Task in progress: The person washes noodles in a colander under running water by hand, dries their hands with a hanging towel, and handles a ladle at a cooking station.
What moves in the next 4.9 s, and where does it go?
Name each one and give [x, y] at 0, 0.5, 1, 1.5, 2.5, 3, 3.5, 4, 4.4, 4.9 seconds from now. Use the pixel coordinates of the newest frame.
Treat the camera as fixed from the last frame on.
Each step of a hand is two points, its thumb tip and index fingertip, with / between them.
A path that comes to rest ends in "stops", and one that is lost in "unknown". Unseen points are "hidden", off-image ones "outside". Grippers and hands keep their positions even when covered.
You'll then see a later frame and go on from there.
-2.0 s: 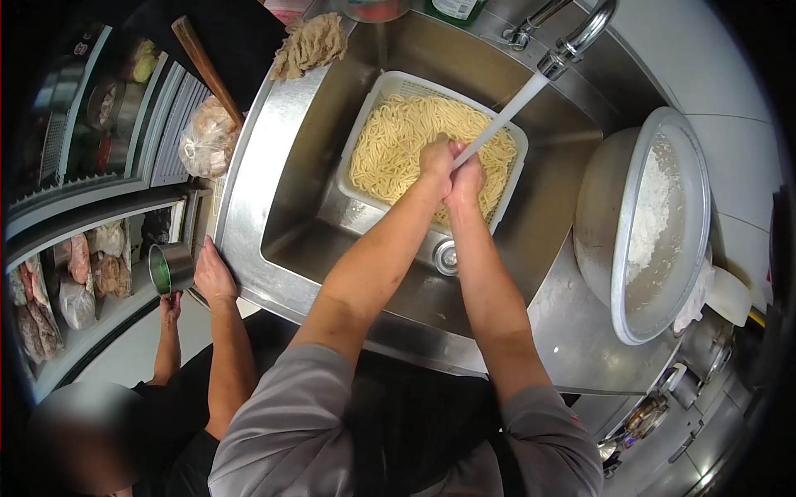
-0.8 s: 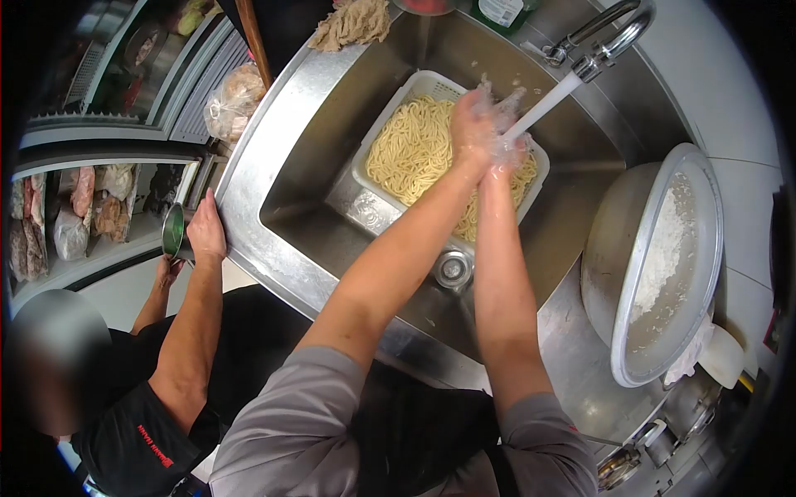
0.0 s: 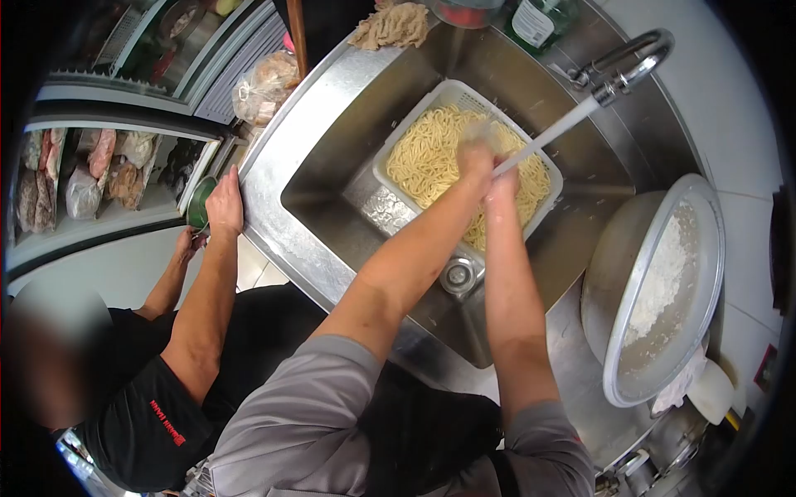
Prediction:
left hand: [483, 137]/[493, 139] [518, 99]/[532, 102] [459, 187]/[453, 190] [427, 228]/[426, 223] [466, 148]/[477, 153] [536, 111]/[552, 131] [499, 166]/[498, 169] [521, 116]/[536, 125] [553, 87]/[564, 95] [481, 144]/[492, 153]
right hand: [505, 153]/[491, 154] [550, 118]/[534, 116] [474, 197]/[469, 196] [442, 239]/[439, 233] [494, 159]/[484, 160] [566, 132]/[549, 130] [518, 175]/[508, 183] [557, 130]/[535, 126] [578, 106]/[558, 101] [508, 155]/[498, 152]

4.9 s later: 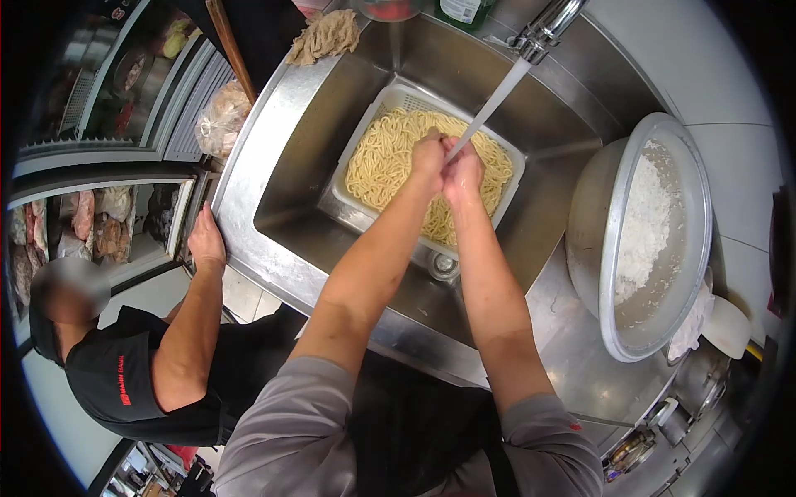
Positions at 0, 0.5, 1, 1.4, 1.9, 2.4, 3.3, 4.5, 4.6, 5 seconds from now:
pile of yellow noodles: [420, 166] [420, 166] [420, 166] [420, 166] [429, 176] [431, 169] [436, 165] [444, 170] stops
left hand: [434, 131]/[448, 138] [497, 129]/[502, 134] [452, 110]/[472, 119] [488, 105]/[492, 112] [395, 154]/[365, 141] [438, 160]/[414, 171] [446, 143]/[437, 126] [474, 76]/[486, 84] [449, 82]/[458, 84] [448, 116]/[461, 125]
right hand: [463, 136]/[452, 135] [517, 134]/[502, 137] [489, 116]/[469, 120] [512, 109]/[490, 114] [482, 182]/[477, 190] [435, 170]/[429, 173] [440, 152]/[442, 138] [500, 84]/[486, 85] [466, 89]/[459, 93] [472, 128]/[457, 128]

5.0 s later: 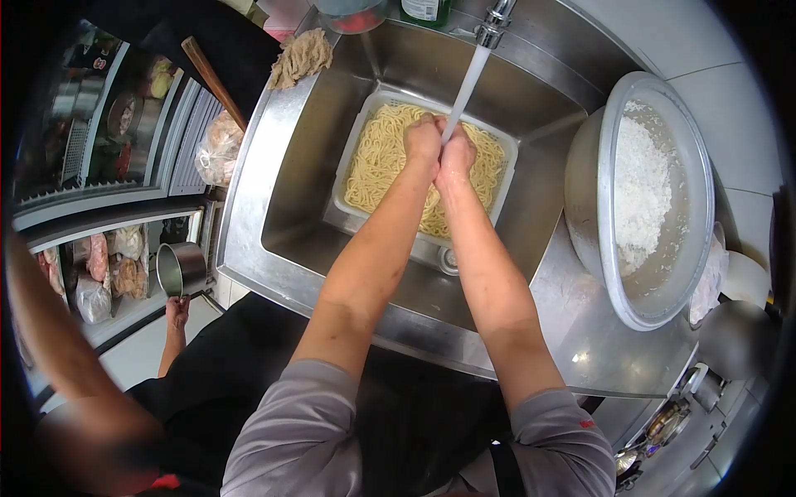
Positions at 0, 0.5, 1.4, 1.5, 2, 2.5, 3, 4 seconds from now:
pile of yellow noodles: [418, 169] [418, 169] [418, 169] [418, 169] [420, 141] [415, 141] [418, 156] [429, 140]
left hand: [429, 113]/[444, 120] [474, 121]/[475, 122] [428, 91]/[432, 93] [402, 129]/[391, 126] [426, 132]/[398, 133] [428, 131]/[410, 131] [419, 182]/[415, 162] [421, 158]/[410, 169]
right hand: [454, 121]/[440, 124] [496, 126]/[487, 133] [437, 98]/[428, 104] [438, 132]/[433, 137] [436, 136]/[451, 142] [421, 141]/[427, 132] [441, 193]/[449, 173] [425, 166]/[414, 167]

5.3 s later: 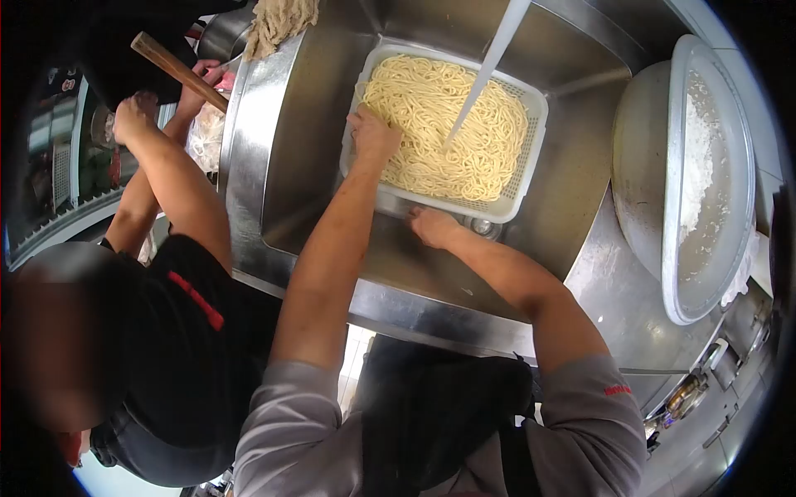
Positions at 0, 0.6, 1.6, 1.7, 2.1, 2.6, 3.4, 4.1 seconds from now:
left hand: [397, 126]/[365, 106] [448, 139]/[434, 89] [420, 129]/[414, 100] [423, 127]/[421, 101] [417, 128]/[417, 93] [417, 170]/[431, 137] [445, 95]/[462, 109] [429, 106]/[442, 111]
right hand: [421, 230]/[417, 229] [425, 206]/[423, 196] [447, 159]/[450, 126] [461, 155]/[458, 129] [496, 129]/[494, 112] [452, 185]/[448, 178] [468, 97]/[457, 101] [454, 102]/[451, 106]

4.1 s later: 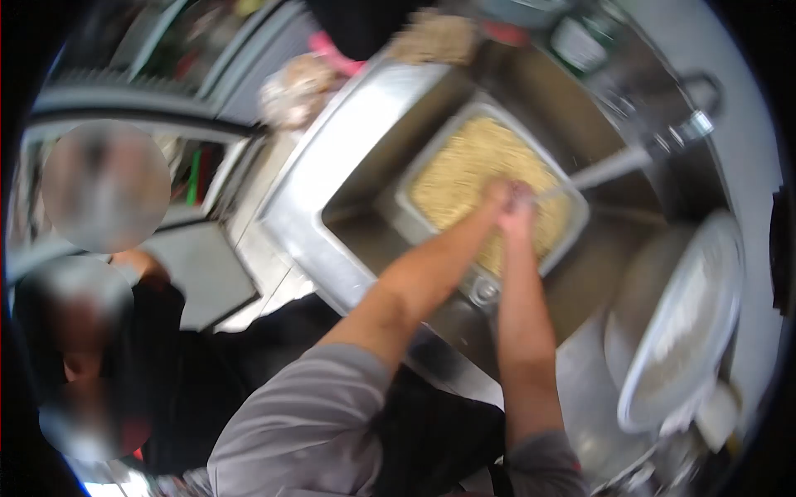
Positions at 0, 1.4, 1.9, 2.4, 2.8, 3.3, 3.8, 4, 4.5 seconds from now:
pile of yellow noodles: [483, 184] [492, 196] [492, 197] [493, 195] [493, 197] [494, 196] [493, 192] [491, 191] [499, 189]
left hand: [499, 176]/[507, 185] [504, 173]/[474, 141] [527, 187]/[500, 163] [475, 172]/[455, 150] [473, 167]/[439, 160] [476, 163]/[441, 156] [513, 191]/[481, 167] [500, 174]/[475, 165] [480, 146]/[468, 138]
right hand: [519, 182]/[516, 185] [492, 193]/[522, 187] [516, 198]/[523, 188] [523, 208]/[534, 192] [542, 226]/[532, 228] [537, 212]/[523, 208] [522, 206]/[511, 203] [513, 199]/[513, 199] [469, 159]/[470, 157]

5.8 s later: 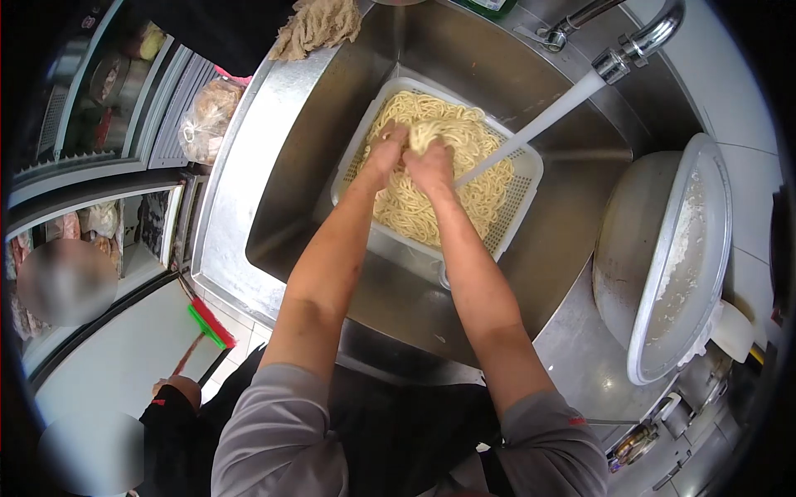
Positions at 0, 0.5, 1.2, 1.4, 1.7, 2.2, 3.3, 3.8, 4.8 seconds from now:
pile of yellow noodles: [433, 162] [428, 169] [414, 166] stops
left hand: [408, 126]/[393, 121] [435, 153]/[430, 125] [477, 117]/[495, 134] [486, 102]/[503, 123] [467, 139]/[467, 148] [467, 141]/[479, 149] [467, 140]/[475, 151] [494, 109]/[511, 124] [482, 144]/[484, 142]
right hand: [414, 148]/[435, 141] [480, 168]/[472, 167] [509, 130]/[494, 126] [515, 115]/[503, 111] [487, 148]/[473, 144] [482, 149]/[470, 146] [491, 143]/[483, 144] [522, 122]/[506, 119] [465, 182]/[462, 179]

